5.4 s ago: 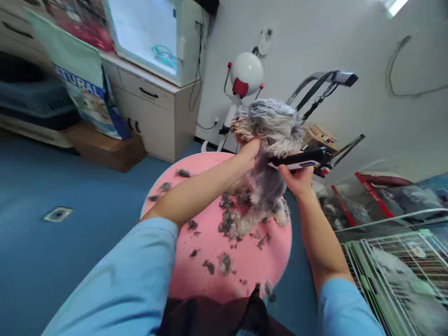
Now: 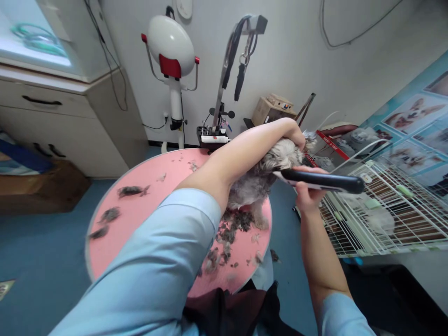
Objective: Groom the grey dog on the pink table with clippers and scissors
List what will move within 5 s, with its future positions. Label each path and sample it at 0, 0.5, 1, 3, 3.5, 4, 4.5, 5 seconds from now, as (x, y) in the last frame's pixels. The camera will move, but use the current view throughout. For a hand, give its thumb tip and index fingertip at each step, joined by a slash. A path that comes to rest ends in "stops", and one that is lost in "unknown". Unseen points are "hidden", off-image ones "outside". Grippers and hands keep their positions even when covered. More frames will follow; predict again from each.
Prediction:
black and white electric clippers: (321, 180) (312, 179) (272, 195) (256, 193) (240, 207) (252, 205) (280, 200) (257, 207)
grey shaggy dog: (258, 179) (256, 176) (255, 173) (269, 185) (255, 183) (255, 177) (256, 172) (262, 182)
right hand: (293, 183)/(304, 169) (289, 186)/(298, 174) (263, 206)/(264, 195) (264, 192)/(247, 192) (249, 203)/(229, 199) (254, 202)/(244, 201) (278, 201)/(271, 189) (251, 206)/(251, 199)

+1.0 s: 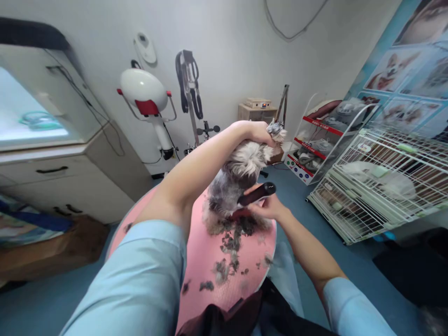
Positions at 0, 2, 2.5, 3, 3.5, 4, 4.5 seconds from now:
black and white electric clippers: (257, 194) (238, 197) (226, 214) (242, 208) (265, 197) (247, 209) (270, 201)
grey shaggy dog: (237, 177) (249, 186) (238, 187) (234, 182) (233, 177) (242, 184) (237, 176)
left hand: (271, 146)/(272, 141) (227, 187)/(218, 160) (197, 145)/(195, 155) (213, 189)/(181, 163) (205, 157)/(203, 171) (217, 195)/(207, 192) (193, 166)/(188, 178)
right hand: (250, 207)/(250, 196) (244, 193)/(230, 198) (232, 208)/(214, 209) (242, 205)/(234, 207) (259, 198)/(254, 189) (238, 210)/(239, 203) (258, 204)/(256, 192)

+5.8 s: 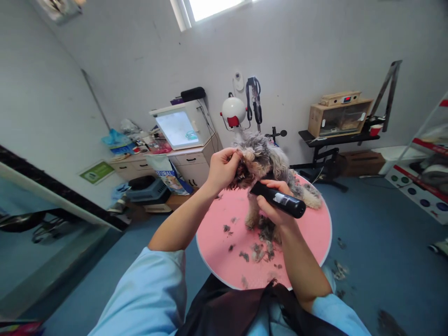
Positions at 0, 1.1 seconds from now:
black and white electric clippers: (279, 199) (301, 198)
left hand: (243, 151)/(237, 165) (248, 144)/(244, 153)
right hand: (260, 197)/(268, 188) (287, 197)/(292, 190)

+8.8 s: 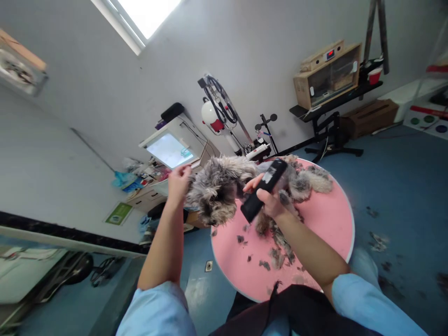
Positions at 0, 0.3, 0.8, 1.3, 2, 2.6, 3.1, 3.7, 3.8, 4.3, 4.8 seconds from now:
black and white electric clippers: (264, 189) (246, 217) (286, 213) (240, 244) (236, 241) (236, 246) (236, 246) (242, 240) (249, 240) (259, 248) (250, 241)
grey shaggy dog: (249, 179) (262, 183) (259, 187) (250, 190) (248, 188) (247, 190) (247, 190) (249, 191) (251, 191) stops
left hand: (196, 161)/(200, 165) (234, 174)/(233, 167) (226, 191)/(230, 180) (231, 204)/(232, 184) (234, 214)/(229, 185) (235, 218)/(226, 188) (235, 220)/(226, 189) (229, 217)/(227, 187) (229, 218)/(227, 187) (228, 188)/(227, 187) (226, 187)/(229, 188)
right hand: (253, 191)/(253, 186) (236, 226)/(238, 216) (272, 222)/(274, 205) (236, 229)/(229, 230) (235, 228)/(221, 227) (233, 235)/(219, 228) (232, 233)/(220, 227) (239, 232)/(229, 227) (239, 230)/(230, 222) (246, 242)/(244, 232) (239, 229)/(233, 222)

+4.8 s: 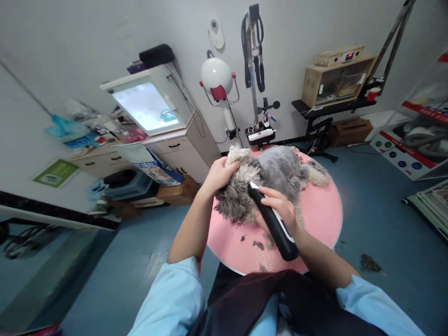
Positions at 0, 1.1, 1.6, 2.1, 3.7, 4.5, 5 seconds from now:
black and white electric clippers: (273, 221) (302, 221) (302, 170) (299, 159) hidden (271, 204) (241, 212)
grey shaggy dog: (268, 175) hidden (255, 171) (256, 161) (273, 169) (267, 167) (263, 170)
right hand: (257, 209)/(257, 200) (283, 219)/(290, 208) (299, 162)/(288, 164) (269, 165)/(288, 150) unknown

